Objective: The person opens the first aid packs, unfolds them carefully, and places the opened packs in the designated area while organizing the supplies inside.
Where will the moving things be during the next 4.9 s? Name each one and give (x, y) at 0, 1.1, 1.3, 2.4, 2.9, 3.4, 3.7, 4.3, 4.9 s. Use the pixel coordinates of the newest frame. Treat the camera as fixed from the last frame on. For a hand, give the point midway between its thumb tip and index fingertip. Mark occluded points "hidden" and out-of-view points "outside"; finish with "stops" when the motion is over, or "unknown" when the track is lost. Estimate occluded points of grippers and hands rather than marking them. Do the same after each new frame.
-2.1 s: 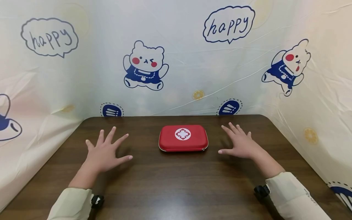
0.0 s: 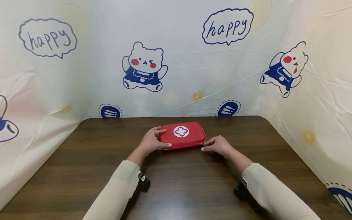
left hand: (163, 137) (162, 135) (162, 136) (163, 137) (163, 136) (157, 133) (153, 132) (163, 133) (165, 134)
right hand: (197, 148) (200, 149) (202, 149) (205, 135) (204, 131) (204, 138) (202, 144) (192, 151) (193, 150)

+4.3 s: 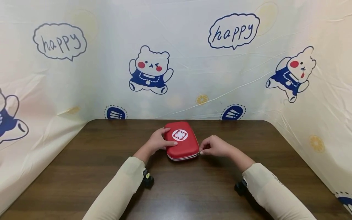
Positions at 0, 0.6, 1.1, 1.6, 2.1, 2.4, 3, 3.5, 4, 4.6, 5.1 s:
red zippered first aid case: (181, 141) (182, 141) (184, 143) (185, 145) (185, 146) (185, 147) (184, 146) (182, 144) (183, 144) (184, 144) (186, 148)
left hand: (168, 135) (169, 136) (172, 139) (172, 141) (173, 143) (173, 147) (165, 143) (160, 139) (162, 141) stops
right hand: (196, 154) (198, 153) (200, 145) (204, 138) (205, 141) (205, 142) (206, 149) (202, 153) (204, 153) (209, 147) (208, 141)

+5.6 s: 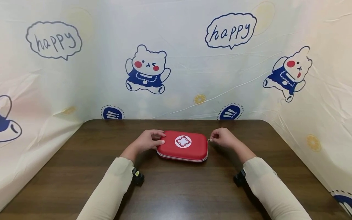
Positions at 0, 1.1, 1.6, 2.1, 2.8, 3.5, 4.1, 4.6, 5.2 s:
right hand: (206, 141) (195, 155) (198, 151) (198, 152) (194, 154) (186, 146) (180, 152) (176, 153) (179, 152)

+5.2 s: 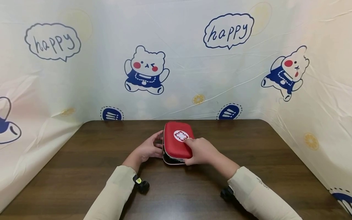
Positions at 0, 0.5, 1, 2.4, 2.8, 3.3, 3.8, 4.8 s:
red zippered first aid case: (178, 144) (182, 141) (191, 144) (193, 146) stops
right hand: (179, 152) (184, 146) (192, 138) (219, 152) (219, 154) (219, 153) (210, 146) (184, 138)

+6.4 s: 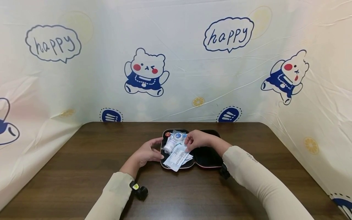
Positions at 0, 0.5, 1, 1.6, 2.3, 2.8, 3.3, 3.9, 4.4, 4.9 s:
long white sealed packet: (177, 158) (181, 153) (187, 139) (200, 134) (213, 132) (220, 133) (226, 134) (225, 139) (223, 135) (221, 136)
right hand: (181, 148) (184, 146) (191, 137) (204, 128) (217, 127) (224, 127) (229, 128) (228, 133) (227, 132) (225, 133)

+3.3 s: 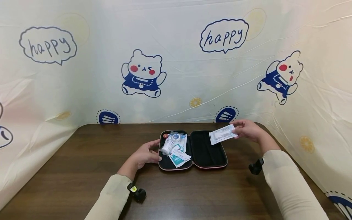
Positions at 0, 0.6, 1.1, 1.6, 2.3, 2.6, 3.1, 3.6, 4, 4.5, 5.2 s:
long white sealed packet: (223, 134) (222, 140) (220, 135) (218, 135) (211, 136) (208, 136) (206, 138) stops
right hand: (226, 128) (225, 133) (224, 132) (222, 134) (213, 135) (211, 134) (209, 135) (210, 133) (201, 131) (189, 137) (184, 153)

